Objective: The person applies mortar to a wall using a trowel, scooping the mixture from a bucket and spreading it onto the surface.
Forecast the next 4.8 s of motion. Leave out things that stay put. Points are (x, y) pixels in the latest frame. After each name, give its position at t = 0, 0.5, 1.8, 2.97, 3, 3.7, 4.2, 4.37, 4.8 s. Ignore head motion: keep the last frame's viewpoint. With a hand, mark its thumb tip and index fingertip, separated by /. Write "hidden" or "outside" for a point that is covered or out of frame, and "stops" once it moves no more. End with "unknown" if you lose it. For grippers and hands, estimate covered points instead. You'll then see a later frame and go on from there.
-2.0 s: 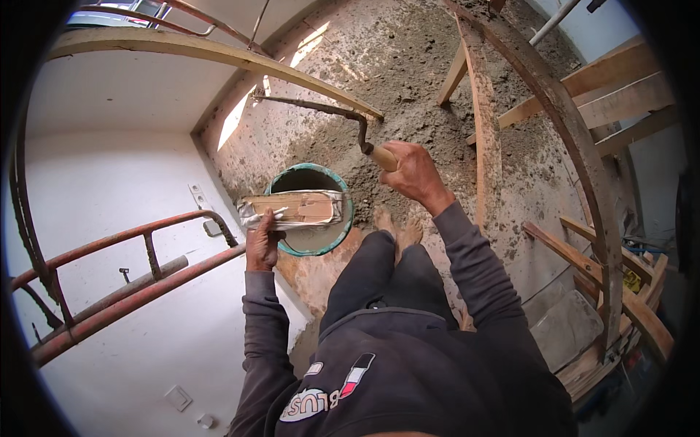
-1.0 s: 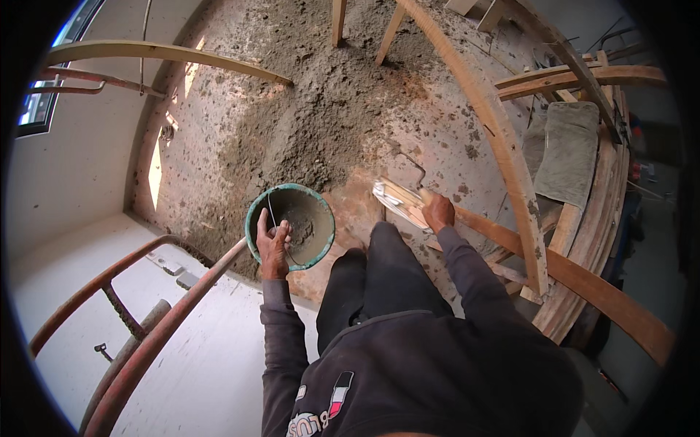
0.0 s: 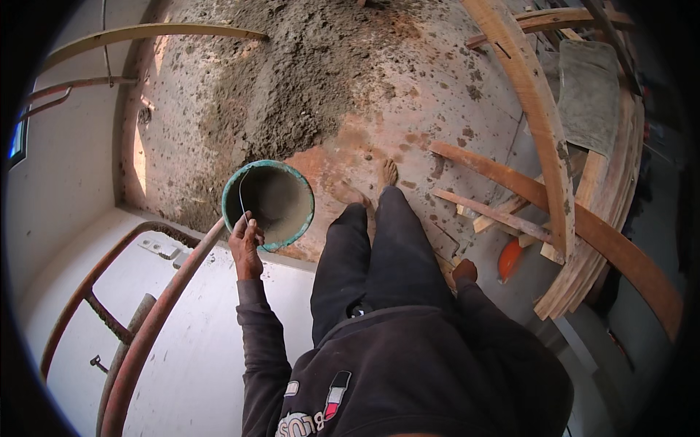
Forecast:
metal trowel with wooden handle: (450, 240) (431, 167) (373, 151) (380, 112) (376, 109) (409, 107) (413, 96) (383, 90) (435, 93)
green mortar bucket: (268, 205) (269, 207) (284, 198) (286, 188) stops
left hand: (253, 220)/(251, 212) (246, 227)/(244, 219) (272, 214)/(272, 211) (271, 207)/(272, 203) (272, 205)/(273, 201) (270, 206)/(269, 203) stops
right hand: (457, 269)/(462, 266) (436, 200)/(441, 191) (369, 179)/(374, 179) (371, 139)/(377, 137) (368, 137)/(374, 134) (396, 131)/(403, 129) (398, 115)/(402, 117) (374, 114)/(380, 113) (426, 118)/(434, 116)

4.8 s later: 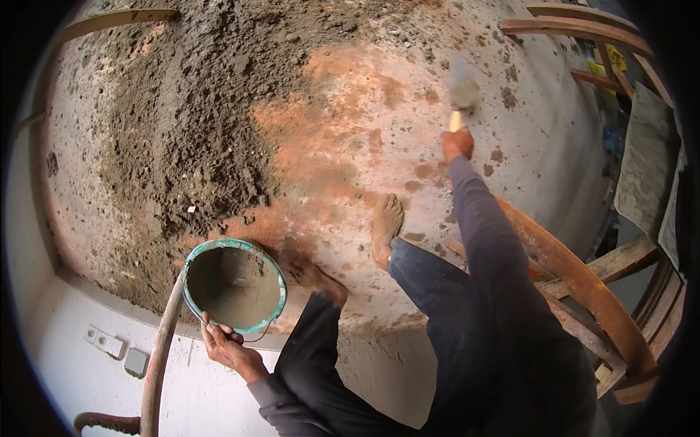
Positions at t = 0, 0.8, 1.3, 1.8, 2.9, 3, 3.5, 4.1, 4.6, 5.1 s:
metal trowel with wooden handle: (462, 96) (420, 61) (303, 64) (313, 39) (259, 152) (256, 131) (247, 208) (259, 218) (230, 224) (255, 212)
green mortar bucket: (234, 286) (235, 284) (235, 289) (233, 290) (243, 320) (245, 318) (241, 321) (245, 325) stops
left hand: (209, 324)/(204, 311) (208, 317)/(203, 305) (211, 320)/(208, 308) (216, 320)/(215, 307) (241, 357)/(239, 346) (243, 357)/(241, 347) (242, 363)/(239, 353) (246, 362)/(243, 353) (254, 361)/(250, 351) (248, 356)/(245, 347)
right hand: (446, 133)/(456, 131) (403, 102)/(412, 100) (327, 118)/(331, 100) (325, 83)/(335, 69) (295, 175)/(292, 160) (292, 175)/(291, 156) (285, 209)/(285, 199) (307, 238)/(304, 220) (263, 239)/(262, 229) (286, 227)/(287, 217)

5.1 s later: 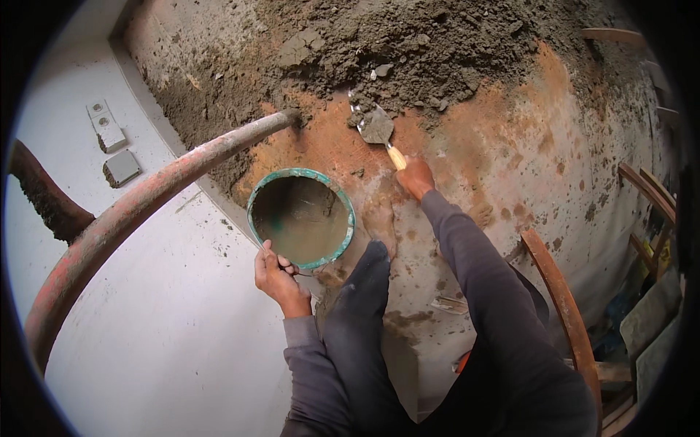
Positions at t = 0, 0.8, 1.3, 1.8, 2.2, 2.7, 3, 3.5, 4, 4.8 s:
metal trowel with wooden handle: (378, 131) (358, 95) (419, 71) (340, 142) (375, 163) (427, 89) (437, 86) (423, 167) (442, 137) (497, 129)
green mortar bucket: (301, 219) (300, 214) (299, 215) (300, 219) (295, 222) (297, 221) (297, 221) (298, 220) (296, 222) (354, 186)
left hand: (268, 252)/(270, 240) (263, 249)/(267, 237) (266, 248)/(269, 237) (267, 259)/(268, 248) (265, 261)/(266, 249) (264, 259)/(265, 246) (264, 256)/(266, 243) (267, 253)/(269, 240) (266, 253)/(269, 241) (362, 216)/(358, 201)
right hand: (397, 165)/(400, 159) (370, 137)/(371, 124) (439, 128)/(436, 122) (375, 173)/(376, 165) (412, 203)/(410, 194) (446, 129)/(444, 115) (449, 131)/(447, 121) (468, 200)/(459, 184) (467, 185)/(466, 182) (513, 187)/(506, 185)

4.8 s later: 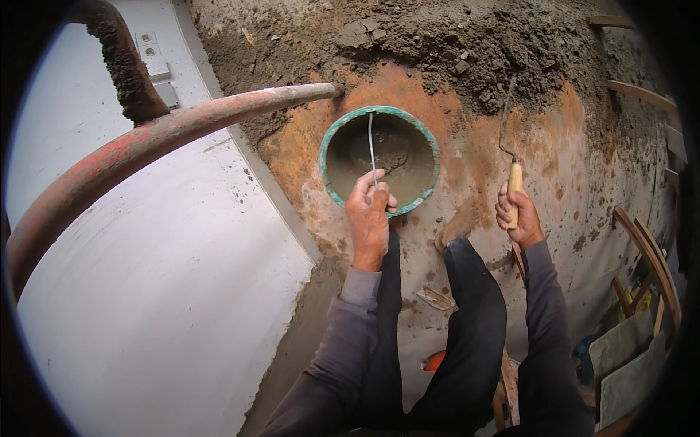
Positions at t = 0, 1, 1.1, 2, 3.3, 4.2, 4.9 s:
metal trowel with wooden handle: (505, 142) (353, 205) (346, 195) (299, 181) (280, 140) (272, 131) (276, 130)
green mortar bucket: (378, 161) (407, 145) stops
left hand: (385, 184)/(381, 172) (350, 263)/(351, 252) (337, 247)/(338, 239) (270, 239)/(263, 227) (266, 231)/(261, 218) (266, 222)/(262, 209) (279, 221)/(275, 206)
right hand: (510, 192)/(504, 189) (408, 249)/(410, 245) (395, 235)/(393, 230) (312, 211)/(319, 208) (286, 159)/(298, 155) (277, 148)/(288, 145) (290, 149)/(298, 142)

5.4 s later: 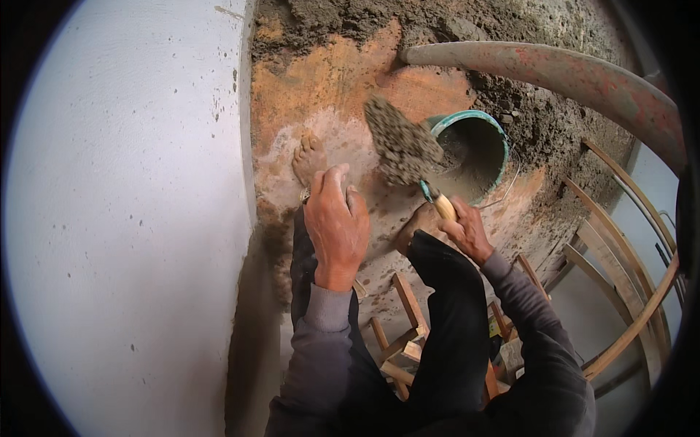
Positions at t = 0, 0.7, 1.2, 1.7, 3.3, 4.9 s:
metal trowel with wooden handle: (413, 164) (476, 193) (324, 137) (332, 80) (495, 203) (273, 106)
left hand: (349, 191)/(346, 169) (359, 196)/(355, 180) (349, 188)/(345, 169) (330, 179)/(323, 160) (358, 192)/(353, 176) (322, 167)/(320, 148)
right hand: (438, 224)/(444, 209) (491, 254)/(499, 235) (358, 174)/(366, 164) (344, 118)/(357, 114) (510, 256)/(516, 235) (296, 135)/(290, 145)

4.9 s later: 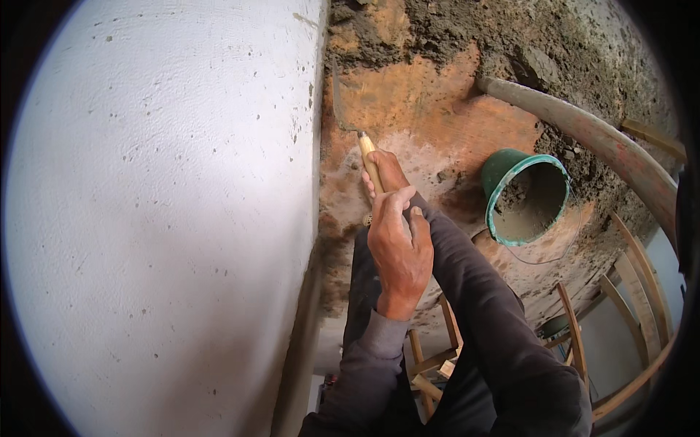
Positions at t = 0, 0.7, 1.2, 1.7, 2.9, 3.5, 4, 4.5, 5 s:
metal trowel with wooden handle: (348, 123) (386, 83) (365, 95) (334, 61) (370, 68) (367, 57) (419, 18) (349, 33) (341, 12)
left hand: (413, 210)/(413, 189) (420, 211)/(419, 188) (423, 205)/(424, 184) (409, 203)/(410, 178) (415, 199)/(416, 178) (424, 200)/(424, 179) (422, 199)/(423, 177) (419, 195)/(419, 174) (417, 197)/(414, 173)
right hand: (371, 157)/(363, 165) (416, 113)/(419, 119) (398, 134)/(394, 141) (356, 92)/(353, 103) (401, 98)/(402, 107) (393, 94)/(402, 97) (422, 64)/(419, 63) (387, 61)/(374, 56) (370, 35)/(363, 35)

